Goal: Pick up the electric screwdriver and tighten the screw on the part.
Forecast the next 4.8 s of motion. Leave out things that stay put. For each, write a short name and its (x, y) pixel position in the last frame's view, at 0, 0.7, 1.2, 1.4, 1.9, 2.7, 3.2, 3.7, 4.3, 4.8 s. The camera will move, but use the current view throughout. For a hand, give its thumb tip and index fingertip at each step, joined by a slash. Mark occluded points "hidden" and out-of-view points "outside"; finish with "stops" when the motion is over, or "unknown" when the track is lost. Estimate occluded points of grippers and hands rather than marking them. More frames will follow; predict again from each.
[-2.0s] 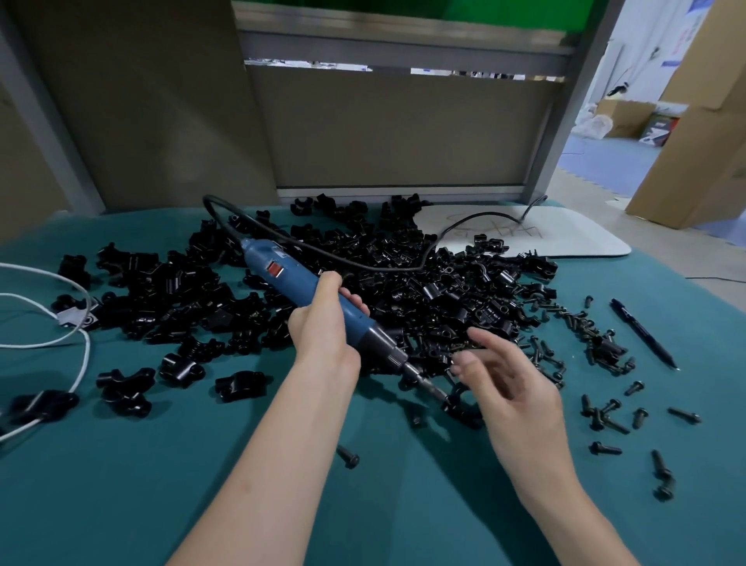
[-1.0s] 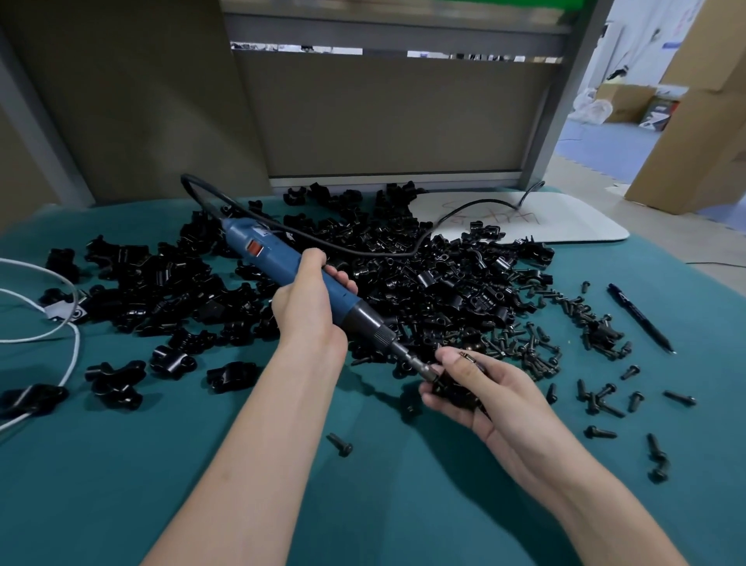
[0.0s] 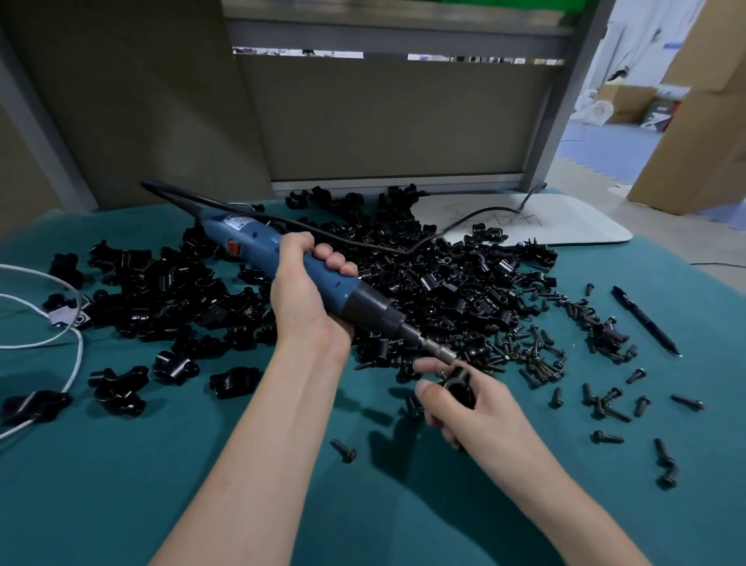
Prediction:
blue electric screwdriver: (315, 280) (302, 263) (320, 275) (321, 280) (334, 280) (333, 290) (340, 299) (343, 301) (344, 292) (351, 278)
black ring clamp assembly: (459, 392) (453, 393) (460, 398) (459, 398) (467, 392) (468, 394) (478, 390) (479, 393) (475, 398) (480, 400)
left hand: (324, 235)/(317, 247) (316, 216)/(308, 229) (333, 228)/(323, 238) (333, 232)/(325, 242) (351, 240)/(342, 251) (346, 249)/(336, 259) (353, 264)/(345, 272) (356, 268)/(349, 278) (361, 261)/(350, 271) (374, 252)/(363, 262)
right hand: (424, 385)/(411, 366) (413, 404)/(428, 381) (419, 402)/(442, 406) (420, 395)/(447, 405) (428, 391)/(445, 392) (437, 392)/(462, 396) (446, 385)/(467, 393) (449, 379)/(464, 392) (445, 384)/(465, 395) (452, 387)/(472, 405)

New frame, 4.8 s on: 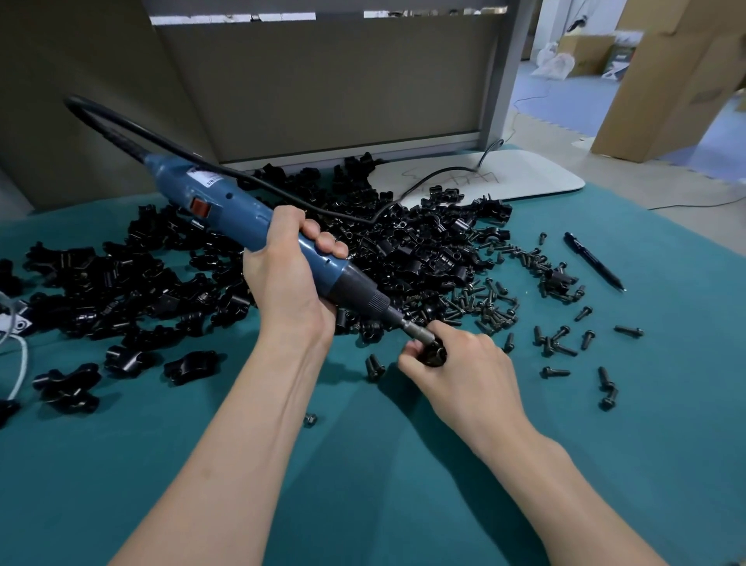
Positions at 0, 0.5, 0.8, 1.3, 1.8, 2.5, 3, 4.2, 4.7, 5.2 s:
blue electric screwdriver: (289, 247) (290, 241) (276, 255) (267, 263) (270, 265) (273, 266) (267, 269) (272, 265) (244, 296) (228, 309)
black ring clamp assembly: (432, 352) (430, 348) (420, 353) (411, 360) (416, 358) (416, 358) (410, 363) (413, 359) (399, 355) (365, 385)
left hand: (311, 218)/(298, 229) (192, 181)/(279, 183) (195, 199)/(251, 199) (168, 217)/(242, 212) (171, 197)/(248, 209) (190, 217)/(249, 218) (171, 219)/(241, 215) (184, 215)/(237, 218) (185, 258)/(205, 264) (337, 372)/(347, 371)
right hand: (408, 344)/(428, 359) (398, 344)/(420, 353) (386, 347)/(411, 357) (374, 353)/(394, 356) (390, 355)/(407, 361) (384, 350)/(405, 359) (376, 361)/(397, 367) (384, 351)/(404, 359) (371, 365)/(381, 335) (339, 411)/(333, 345)

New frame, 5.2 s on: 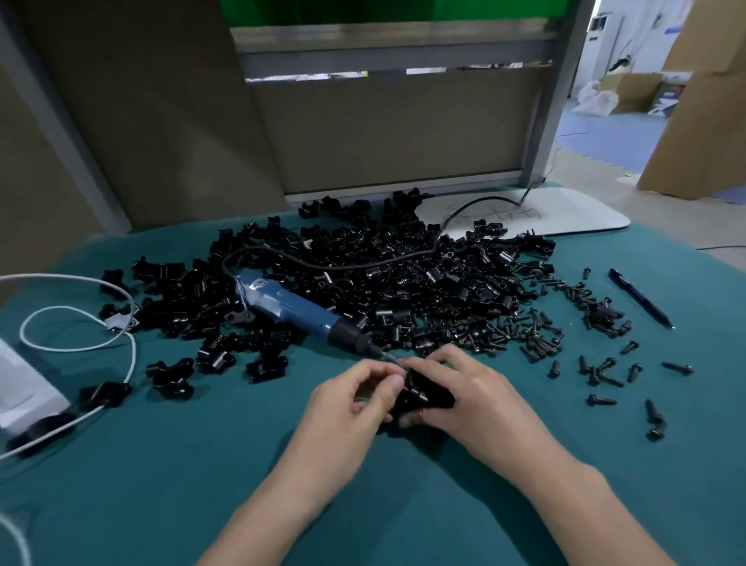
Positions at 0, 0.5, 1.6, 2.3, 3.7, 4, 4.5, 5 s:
blue electric screwdriver: (311, 319) (311, 319) (311, 319) (311, 319) (317, 315) (322, 283) (307, 262) (332, 273)
black ring clamp assembly: (421, 394) (424, 394) (420, 394) (415, 389) (460, 345) (482, 360) (465, 380) (457, 387)
left hand: (398, 380)/(408, 379) (398, 396)/(412, 383) (400, 385)/(400, 381) (399, 390)/(393, 409) (327, 300)/(304, 311) (323, 260)/(319, 268) (312, 218)/(311, 232) (335, 229)/(333, 244)
right hand: (396, 417)/(391, 358) (402, 418)/(392, 362) (407, 406)/(391, 357) (419, 409)/(389, 365) (445, 339)/(431, 323) (463, 325)/(450, 327) (433, 346)/(408, 347) (427, 347)/(392, 364)

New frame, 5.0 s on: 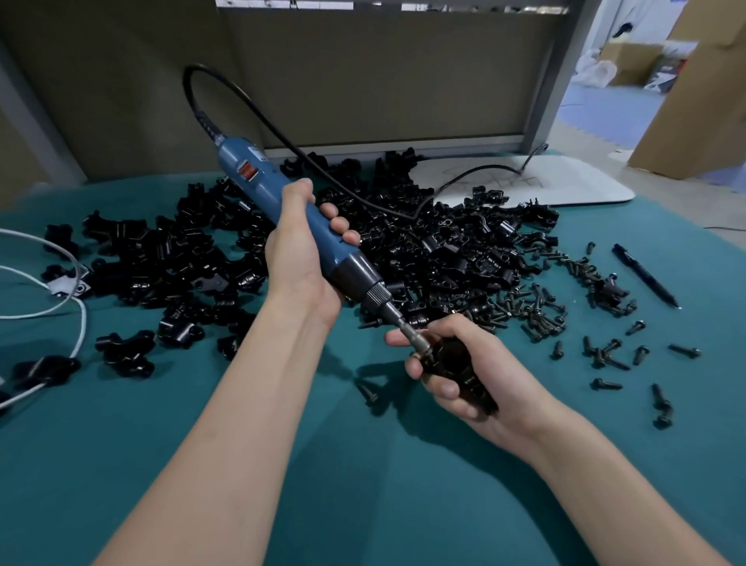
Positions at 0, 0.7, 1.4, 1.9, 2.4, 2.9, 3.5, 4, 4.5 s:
blue electric screwdriver: (317, 236) (322, 236) (334, 245) (339, 251) (346, 263) (327, 236) (307, 244) (324, 237) (329, 222)
black ring clamp assembly: (457, 370) (460, 381) (471, 390) (482, 385) (474, 393) (442, 402) (447, 349) (459, 377) (443, 386)
left hand: (321, 183)/(319, 202) (343, 201)/(333, 214) (350, 202)/(340, 215) (348, 202)/(342, 219) (356, 214)/(345, 230) (344, 200)/(334, 214) (317, 203)/(303, 210) (336, 194)/(327, 208) (348, 197)/(328, 195)
right hand: (425, 324)/(385, 343) (425, 341)/(388, 357) (437, 361)/(388, 355) (450, 364)/(400, 346) (443, 369)/(396, 355) (421, 349)/(387, 325) (400, 361)/(433, 325) (441, 329)/(422, 355) (432, 345)/(402, 366)

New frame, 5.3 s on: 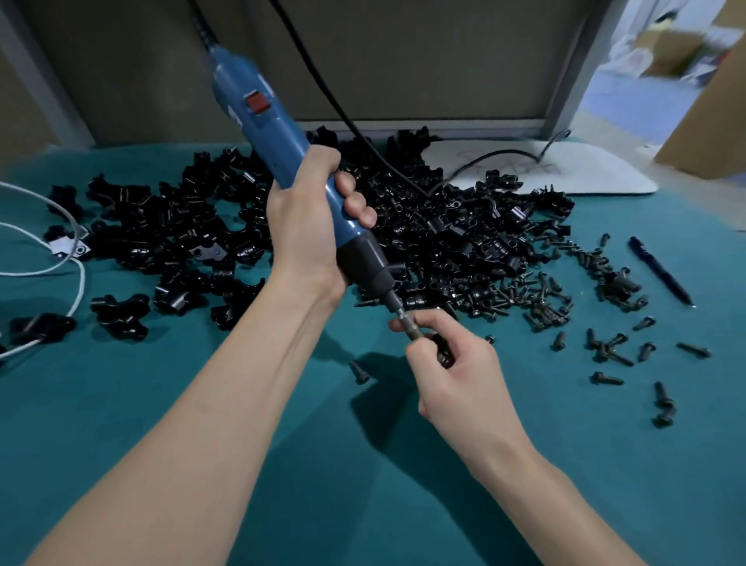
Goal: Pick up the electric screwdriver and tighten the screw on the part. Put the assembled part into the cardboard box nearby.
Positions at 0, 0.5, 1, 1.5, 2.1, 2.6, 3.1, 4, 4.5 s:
blue electric screwdriver: (321, 198) (311, 218) (314, 214) (312, 215) (289, 250) (293, 255) (285, 274) stops
black ring clamp assembly: (441, 352) (448, 351) (452, 350) (441, 351) (487, 348) (493, 352) (487, 361) (469, 278) outside
left hand: (346, 162)/(328, 172) (331, 180)/(316, 190) (338, 180)/(318, 190) (323, 182)/(301, 184) (276, 215)/(263, 231) (298, 210)/(250, 215) (464, 377)/(479, 311) (462, 293)/(450, 244) outside
right hand: (419, 350)/(386, 329) (424, 343)/(391, 326) (432, 338)/(398, 320) (419, 345)/(395, 331) (472, 295)/(468, 310) (467, 300)/(454, 308) (466, 299)/(443, 318) (446, 207)/(406, 226) outside

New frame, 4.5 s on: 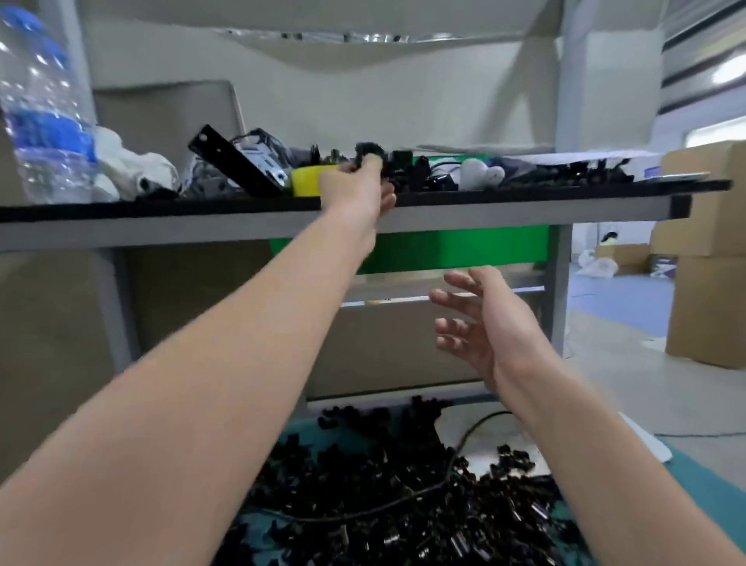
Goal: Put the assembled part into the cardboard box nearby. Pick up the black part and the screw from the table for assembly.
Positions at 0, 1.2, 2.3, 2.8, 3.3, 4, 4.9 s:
small black clamp half: hidden hidden hidden hidden hidden (177, 549) outside
left hand: (373, 164)/(368, 170) (439, 556)/(426, 543) outside outside outside outside outside
right hand: (464, 274)/(440, 278) outside/(507, 560) outside/(506, 553) (518, 538)/(512, 542) (304, 527)/(298, 517) outside/(167, 544) outside

